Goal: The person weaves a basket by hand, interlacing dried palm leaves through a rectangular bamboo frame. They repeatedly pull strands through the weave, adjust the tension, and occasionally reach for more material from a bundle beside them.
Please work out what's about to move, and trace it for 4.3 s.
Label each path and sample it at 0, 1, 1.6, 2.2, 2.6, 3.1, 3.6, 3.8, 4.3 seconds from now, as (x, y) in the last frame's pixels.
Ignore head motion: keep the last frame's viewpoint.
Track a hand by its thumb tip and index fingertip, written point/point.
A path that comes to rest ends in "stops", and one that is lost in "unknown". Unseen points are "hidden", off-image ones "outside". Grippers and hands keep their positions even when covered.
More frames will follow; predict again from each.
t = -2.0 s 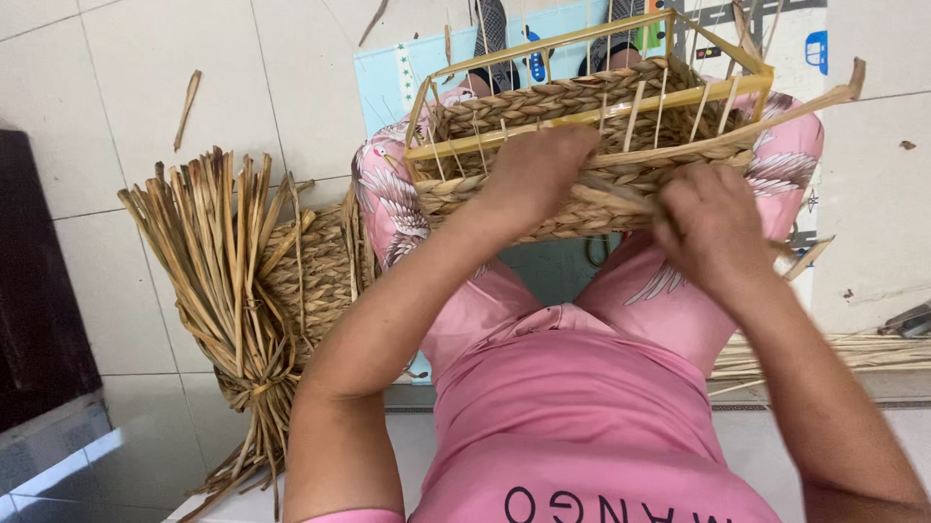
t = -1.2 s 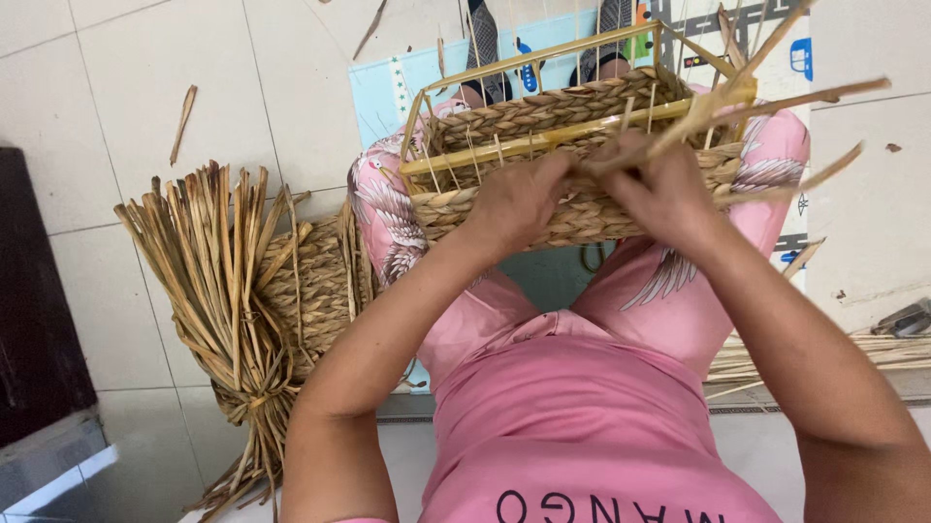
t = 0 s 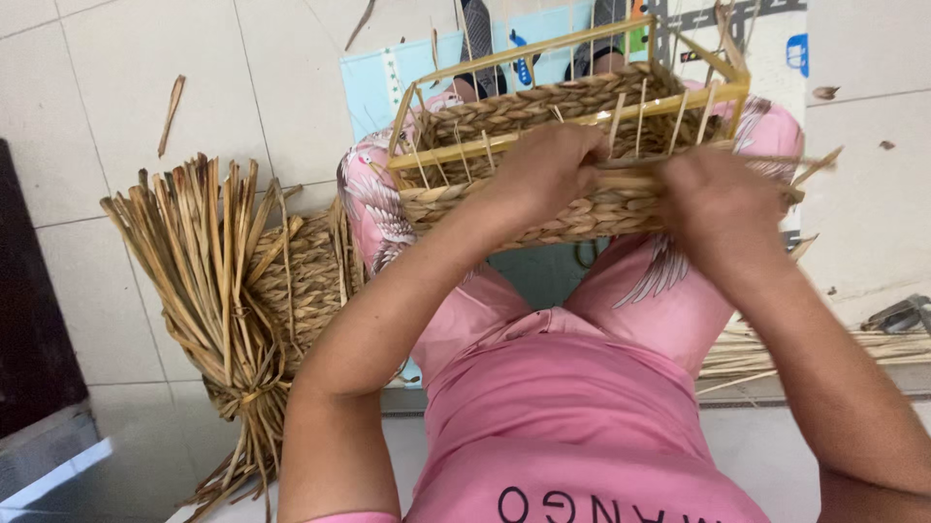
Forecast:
woven basket with bamboo frame: (567, 142) (560, 139) (552, 150) (551, 162) (552, 162) (547, 160) (550, 160) (547, 158) (554, 167)
left hand: (596, 179)/(592, 168) (586, 167)/(596, 151) (597, 161)/(590, 160) (609, 191)/(621, 178) (617, 181)/(623, 162) (629, 159)/(619, 154) (638, 157)/(627, 133) (643, 163)/(642, 156) (651, 172)/(654, 162)
right hand: (664, 183)/(667, 175) (695, 151)/(731, 117) (710, 190)/(720, 188) (666, 205)/(683, 200) (641, 164)/(629, 152) (851, 162)/(868, 110) (671, 191)/(678, 180) (665, 213)/(686, 196) (677, 173)/(660, 151)

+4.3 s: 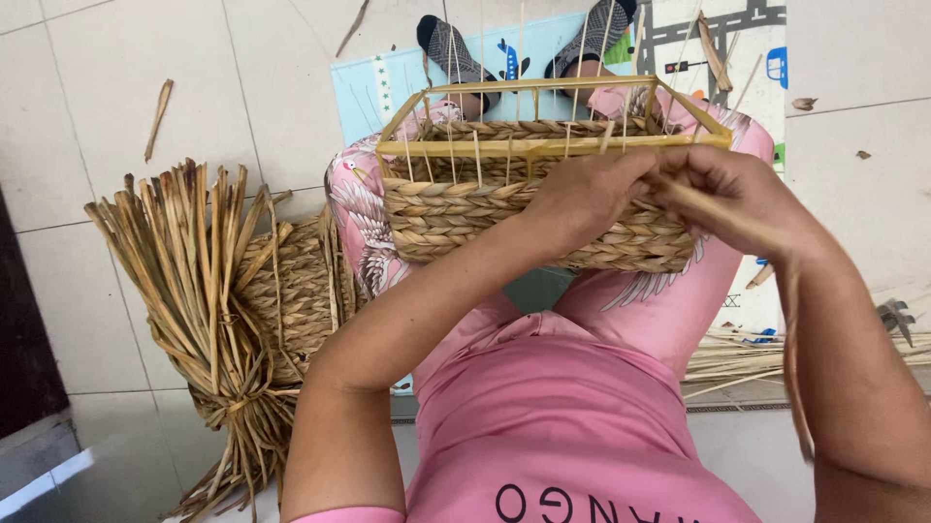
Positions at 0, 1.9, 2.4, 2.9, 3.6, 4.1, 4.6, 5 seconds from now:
long dried palm leaf strand: (329, 264) (317, 250) (313, 260) (233, 282) (469, 264) (696, 230) (711, 209) (717, 181)
left hand: (644, 182)/(647, 172) (349, 298)/(339, 303) (337, 289)/(331, 289) (348, 260)/(351, 262) (374, 240)/(375, 226) (575, 224)/(568, 221) (675, 192)/(666, 184) (644, 205)/(649, 198)

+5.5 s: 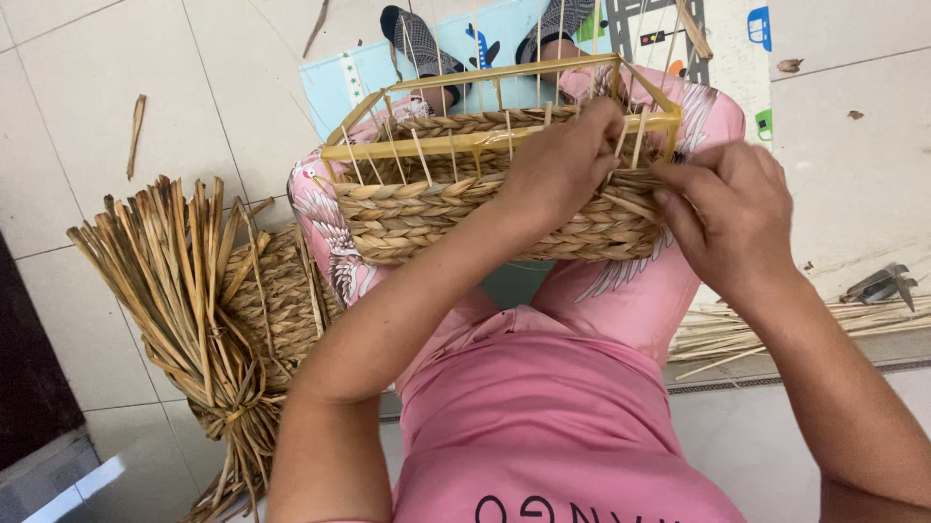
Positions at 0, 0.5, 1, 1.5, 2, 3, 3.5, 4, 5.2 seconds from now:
long dried palm leaf strand: (640, 180) (686, 188) (663, 177) (669, 180) (699, 174) (665, 196) (694, 126) (741, 135) (728, 142)
left hand: (615, 158)/(606, 135) (592, 195)/(599, 191) (621, 168)/(625, 167) (630, 168)/(634, 159) (622, 180)/(623, 162) (643, 168)/(638, 156) (650, 165)/(643, 155) (654, 171)/(661, 151) (634, 159)/(643, 141)
right hand: (654, 197)/(656, 182) (626, 244)/(643, 233) (673, 156)/(695, 148) (681, 192)/(683, 191) (650, 176)/(644, 168) (673, 214)/(693, 211) (662, 187)/(685, 175) (670, 172)/(675, 160) (691, 131)/(688, 137)

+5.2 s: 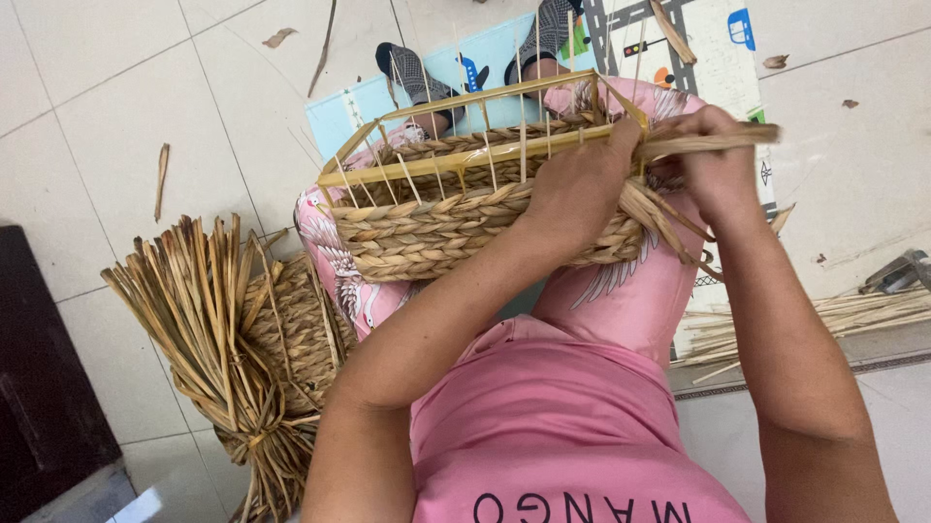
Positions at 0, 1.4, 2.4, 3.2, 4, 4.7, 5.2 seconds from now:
woven basket with bamboo frame: (486, 176) (482, 183) (488, 173) (486, 188) (527, 199) (504, 189) (499, 188)
long dried palm leaf strand: (706, 141) (715, 164) (811, 156) (700, 202) hidden hidden hidden
left hand: (615, 163)/(623, 146) (618, 170)/(625, 152) (672, 146)/(677, 145) (639, 203)/(644, 194) (418, 250)/(425, 220) (421, 227)/(417, 205) (431, 236)/(425, 218)
right hand: (672, 132)/(669, 138) (728, 112)/(726, 106) outside/(920, 162) (722, 134)/(710, 146) (646, 123)/(640, 108) (476, 316)/(467, 300) (472, 259)/(476, 246)

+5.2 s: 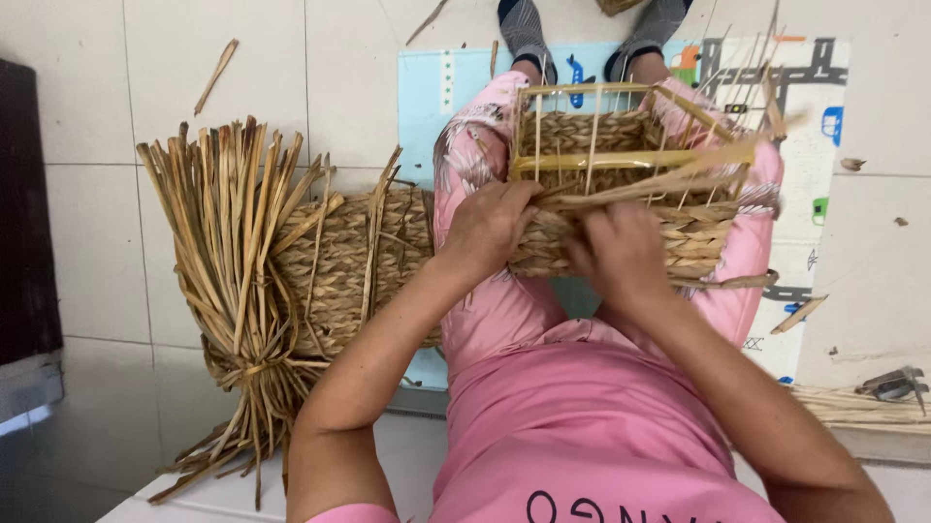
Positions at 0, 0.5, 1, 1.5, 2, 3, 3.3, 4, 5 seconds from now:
left hand: (534, 210)/(536, 189) (531, 205)/(532, 192) (539, 203)/(542, 197) (544, 196)/(537, 185) (552, 195)/(564, 187) (554, 201)/(553, 188) (557, 200)/(561, 191) (574, 209)/(578, 196) (578, 203)/(588, 192)
right hand: (566, 244)/(577, 232) (559, 204)/(550, 207) (561, 246)/(561, 230) (595, 246)/(596, 226) (587, 264)/(592, 244) (585, 219)/(582, 217) (622, 214)/(630, 196) (641, 215)/(648, 205) (628, 229)/(635, 210)

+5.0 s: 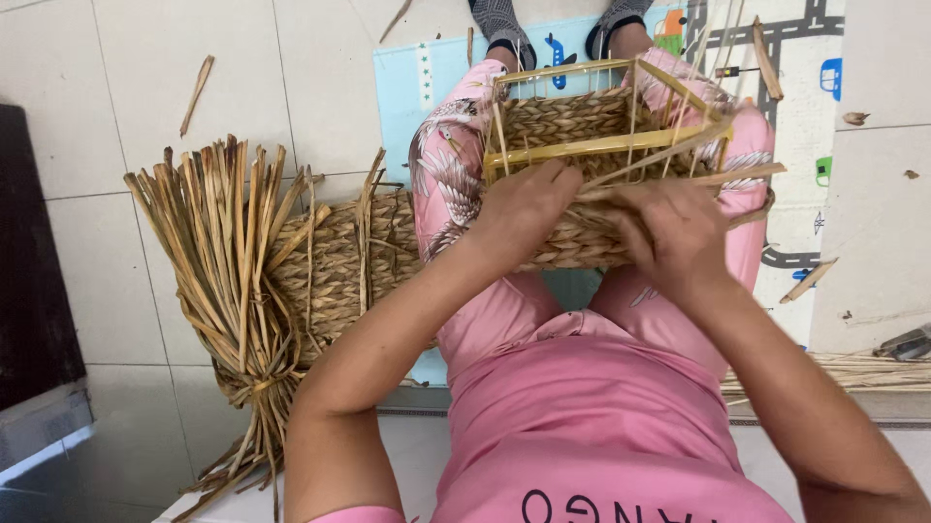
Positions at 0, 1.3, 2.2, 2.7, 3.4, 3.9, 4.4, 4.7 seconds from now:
left hand: (558, 199)/(567, 187) (566, 194)/(572, 181) (583, 195)/(581, 188) (572, 214)/(584, 197) (586, 212)/(590, 218) (574, 216)/(585, 222) (567, 186)/(574, 188) (559, 192)/(570, 192)
right hand: (609, 222)/(614, 201) (592, 246)/(595, 232) (590, 254)/(597, 241) (595, 222)/(601, 211) (596, 232)/(600, 216) (592, 229)/(596, 211) (594, 246)/(599, 230) (594, 246)/(600, 225)

